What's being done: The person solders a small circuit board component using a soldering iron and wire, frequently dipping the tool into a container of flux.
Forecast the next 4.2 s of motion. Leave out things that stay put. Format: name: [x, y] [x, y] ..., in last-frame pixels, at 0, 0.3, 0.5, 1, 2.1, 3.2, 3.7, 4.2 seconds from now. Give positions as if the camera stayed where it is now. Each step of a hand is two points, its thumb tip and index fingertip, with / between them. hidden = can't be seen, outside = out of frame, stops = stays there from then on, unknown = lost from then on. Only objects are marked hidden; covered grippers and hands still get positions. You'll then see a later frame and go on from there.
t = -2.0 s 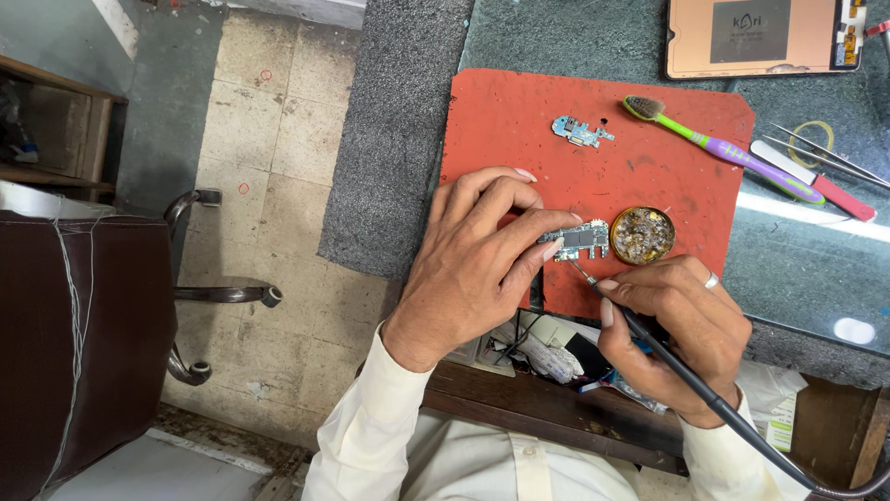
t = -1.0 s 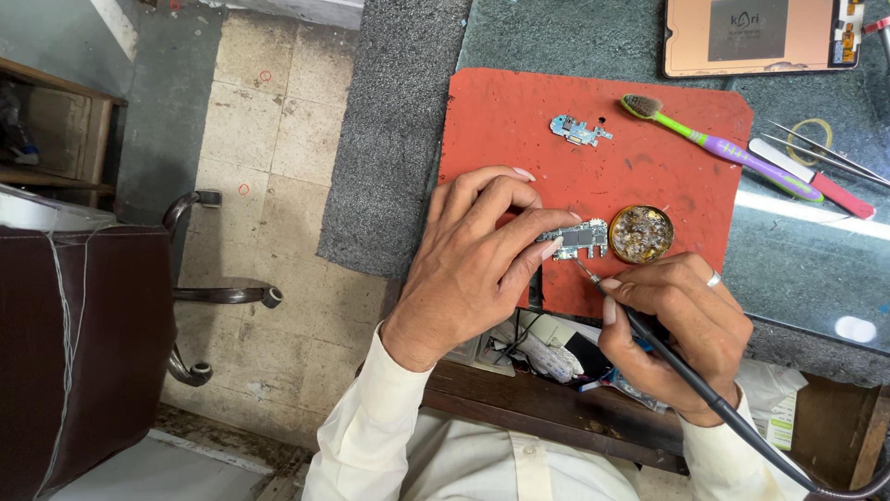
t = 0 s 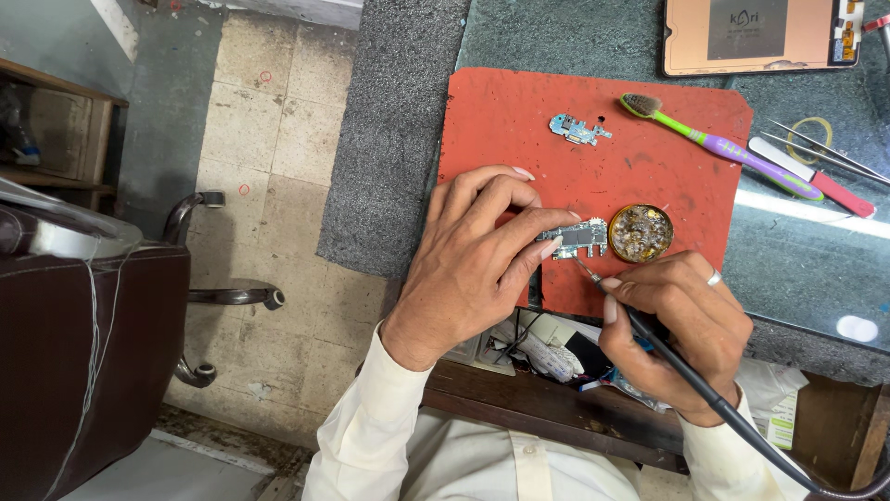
larger blue circuit board with dark shield: [572, 238] [572, 238] [572, 238] [573, 238] [582, 245] [565, 217] stops
black soldering iron: [663, 349] [659, 349] [659, 350] [675, 353] [731, 342] [628, 343] stops
left hand: [545, 249]/[569, 220] [545, 250]/[569, 221] [546, 249]/[570, 220] [550, 250]/[569, 219] [556, 244]/[542, 228] [552, 247]/[558, 199] stops
right hand: [613, 296]/[619, 294] [610, 297]/[616, 295] [610, 297]/[616, 295] [626, 300]/[635, 299] [666, 274]/[681, 270] [597, 305]/[624, 301] [594, 297]/[623, 294] [594, 297]/[615, 292]

